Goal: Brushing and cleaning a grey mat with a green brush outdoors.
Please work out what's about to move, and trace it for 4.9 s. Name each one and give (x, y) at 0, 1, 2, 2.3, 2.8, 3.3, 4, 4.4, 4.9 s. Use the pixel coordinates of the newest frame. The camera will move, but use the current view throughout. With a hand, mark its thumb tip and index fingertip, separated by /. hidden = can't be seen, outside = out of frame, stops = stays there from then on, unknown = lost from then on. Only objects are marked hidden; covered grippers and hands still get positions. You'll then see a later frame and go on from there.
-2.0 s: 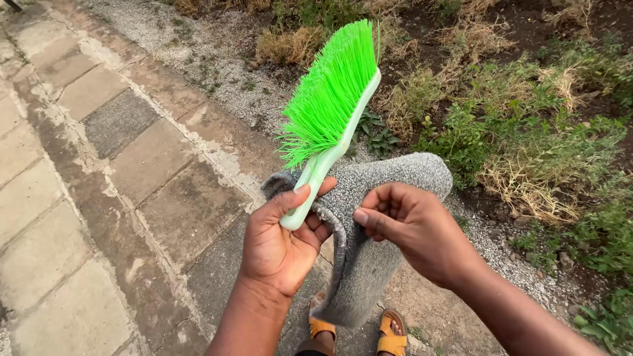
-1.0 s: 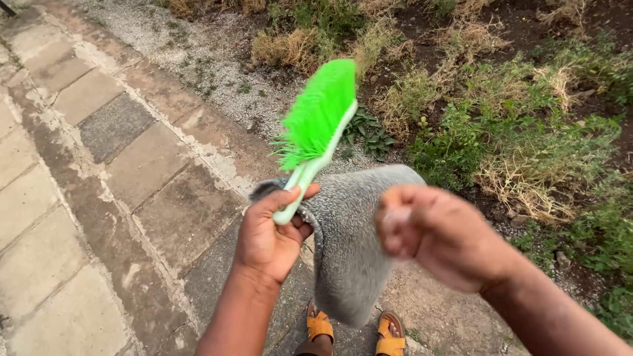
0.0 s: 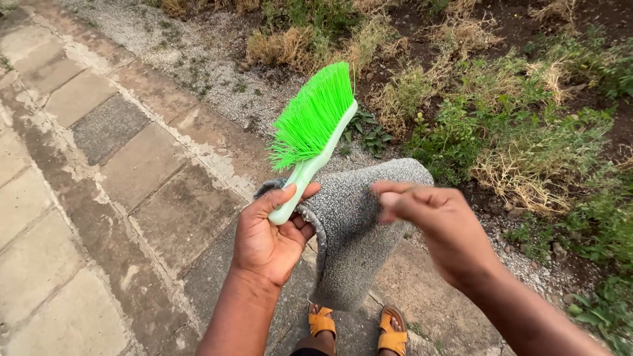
green hand brush: (315, 134) (347, 133) (336, 134) (329, 132) (310, 138) (283, 128) (295, 121) (309, 111) (324, 113)
grey mat: (354, 222) (353, 227) (362, 216) (365, 210) (378, 228) (373, 234) (376, 243) (380, 244) (373, 257)
left hand: (285, 189)/(303, 174) (316, 192)/(334, 180) (311, 187)/(329, 175) (300, 178)/(319, 169) (330, 204)/(327, 187) (340, 189)/(329, 164) (349, 189)/(339, 179) (354, 189)/(343, 178) (364, 194)/(351, 178)
right hand: (391, 206)/(390, 220) (358, 213)/(372, 220) (385, 201)/(387, 165) (357, 235)/(363, 172) (375, 205)/(387, 184) (375, 184)/(377, 174) (361, 204)/(371, 189) (379, 191)/(377, 191) (395, 205)/(394, 219)

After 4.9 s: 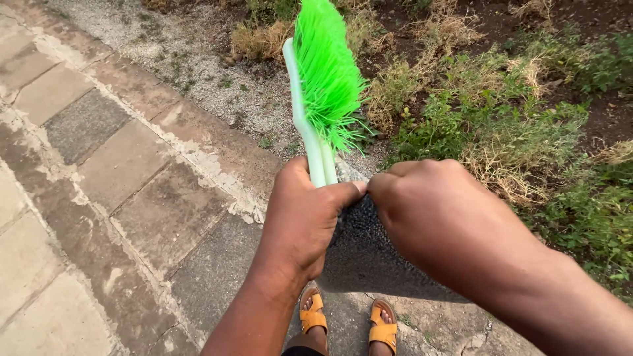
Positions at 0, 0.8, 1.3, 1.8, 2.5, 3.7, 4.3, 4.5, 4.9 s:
green hand brush: (321, 101) (316, 107) (337, 102) (305, 114) (272, 108) (267, 104) (284, 101) (277, 114) (269, 131)
grey mat: (371, 247) (377, 250) (385, 247) (390, 241) (371, 219) (354, 221) (365, 231) (349, 220) (330, 218)
left hand: (362, 184)/(348, 168) (351, 191)/(343, 181) (360, 195)/(351, 177) (342, 178)/(337, 167) (319, 163)/(327, 158) (315, 180)/(297, 172) (315, 185)/(321, 164) (304, 173)/(317, 169) (294, 160)/(308, 157)
right hand: (393, 195)/(391, 209) (374, 209)/(369, 198) (378, 202)/(389, 208) (383, 190)/(384, 188) (380, 216)/(388, 181) (374, 200)/(375, 172) (392, 167)/(382, 162) (379, 169)/(379, 176) (354, 231)/(375, 149)

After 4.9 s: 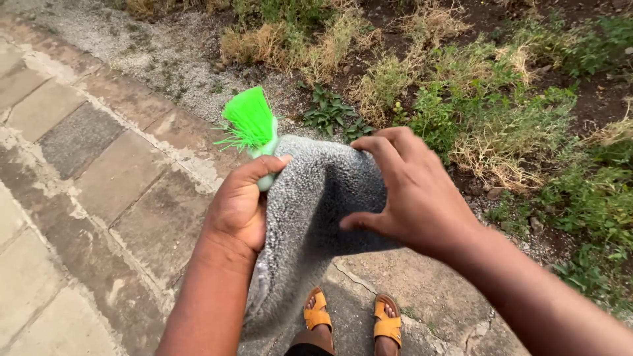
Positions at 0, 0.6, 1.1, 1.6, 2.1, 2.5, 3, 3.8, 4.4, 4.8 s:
green hand brush: (253, 131) (255, 114) (242, 126) (241, 122) (242, 107) (244, 109) (251, 112) (287, 110) (293, 102) (266, 110)
grey mat: (318, 213) (337, 221) (318, 223) (317, 222) (316, 225) (320, 220) (320, 223) (340, 221) (340, 215) (337, 215)
left hand: (280, 158)/(294, 154) (317, 195)/(313, 169) (294, 181)/(307, 176) (290, 179)/(307, 175) (303, 179)/(317, 175) (301, 176)/(311, 172) (306, 191)/(316, 179) (323, 201)/(318, 176) (325, 196)/(318, 164) (313, 187)/(312, 166)
right hand: (342, 224)/(359, 142) (359, 188)/(356, 175) (358, 233)/(364, 152) (373, 198)/(366, 165) (364, 175)/(364, 176) (404, 142)/(399, 162) (412, 145)/(430, 102) (390, 134)/(374, 127) (383, 141)/(383, 143) (359, 182)/(363, 153)

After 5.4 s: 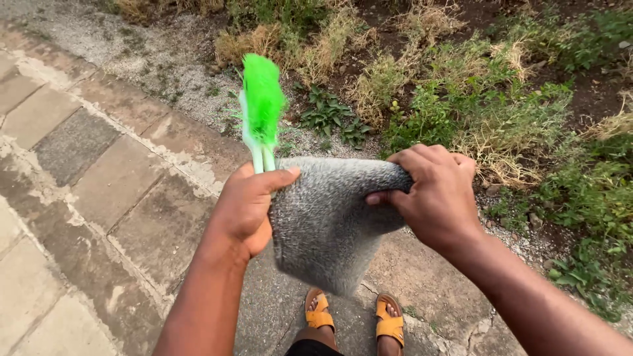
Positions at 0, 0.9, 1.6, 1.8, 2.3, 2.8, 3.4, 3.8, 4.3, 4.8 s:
green hand brush: (260, 117) (363, 135) (331, 128) (333, 133) (324, 119) (324, 125) (372, 144) (388, 145) (286, 137) (234, 126)
grey mat: (334, 213) (338, 242) (348, 228) (342, 229) (330, 230) (332, 234) (322, 244) (323, 243) (271, 248) (215, 236)
left hand: (293, 171)/(295, 162) (361, 192)/(346, 155) (328, 202)/(328, 170) (334, 217)/(322, 178) (338, 197)/(310, 172) (339, 204)/(318, 180) (340, 232)/(349, 208) (328, 237)/(333, 210) (262, 195)/(258, 175) (216, 178)/(217, 152)
right hand: (366, 199)/(389, 171) (356, 220)/(364, 175) (368, 174)/(383, 156) (364, 175)/(369, 165) (338, 179)/(344, 170) (339, 176)/(349, 167) (335, 155)/(345, 173) (366, 151)/(378, 147) (296, 183)/(287, 148) (237, 154)/(230, 143)

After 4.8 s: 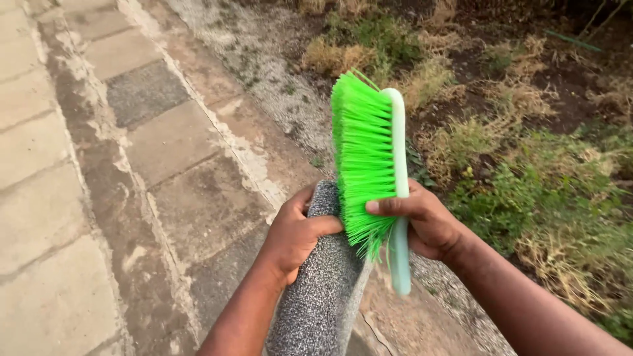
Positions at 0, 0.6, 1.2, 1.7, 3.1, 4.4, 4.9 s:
green hand brush: (374, 173) (303, 139) (322, 105) (332, 97) (314, 97) (331, 83) (336, 104)
grey mat: (316, 282) (308, 239) (302, 175) (313, 128) (280, 94) (292, 108) (286, 116)
left hand: (340, 222)/(341, 189) (313, 213)/(304, 170) (286, 123)/(292, 126) (301, 109)/(308, 102) (269, 78)/(283, 76) (276, 76)/(294, 78) (273, 75)/(289, 78)
right hand: (372, 206)/(357, 185) (320, 188)/(320, 151) (316, 111)/(331, 99) (330, 107)/(340, 83) (319, 118)/(326, 88) (320, 95)/(336, 54) (324, 110)/(333, 80)

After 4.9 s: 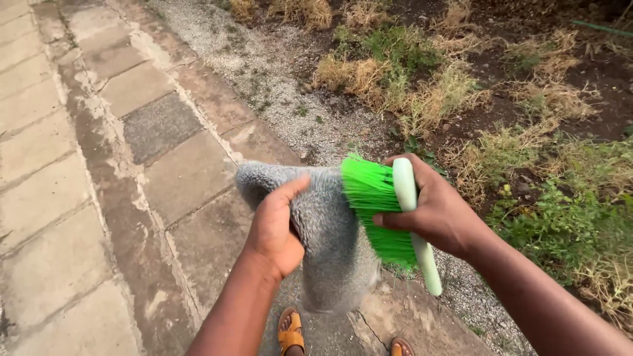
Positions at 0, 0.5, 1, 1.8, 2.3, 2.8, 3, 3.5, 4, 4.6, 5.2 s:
green hand brush: (389, 210) (385, 208) (387, 227) (363, 229) (364, 237) (365, 226) (365, 227) (363, 253) (357, 237) (367, 225) (362, 239)
grey mat: (326, 229) (316, 208) (320, 225) (329, 208) (323, 234) (340, 227) (340, 227) (340, 221) (342, 220) (351, 248) (341, 254)
left hand: (306, 178)/(326, 178) (311, 178)/(333, 176) (310, 183)/(333, 182) (340, 202)/(339, 201) (334, 206)/(327, 181) (323, 180)/(317, 170) (334, 190)/(323, 182) (329, 188)/(326, 177) (325, 201)/(333, 193) (340, 231)/(329, 207) (328, 240)/(335, 236)
right hand: (375, 222)/(380, 174) (350, 206)/(383, 157) (359, 223)/(373, 170) (376, 262)/(349, 209) (373, 270)/(360, 221) (366, 260)/(357, 210) (366, 260)/(360, 211) (369, 281)/(354, 230) (358, 261)/(358, 212) (362, 253)/(365, 207) (360, 269)/(355, 223)

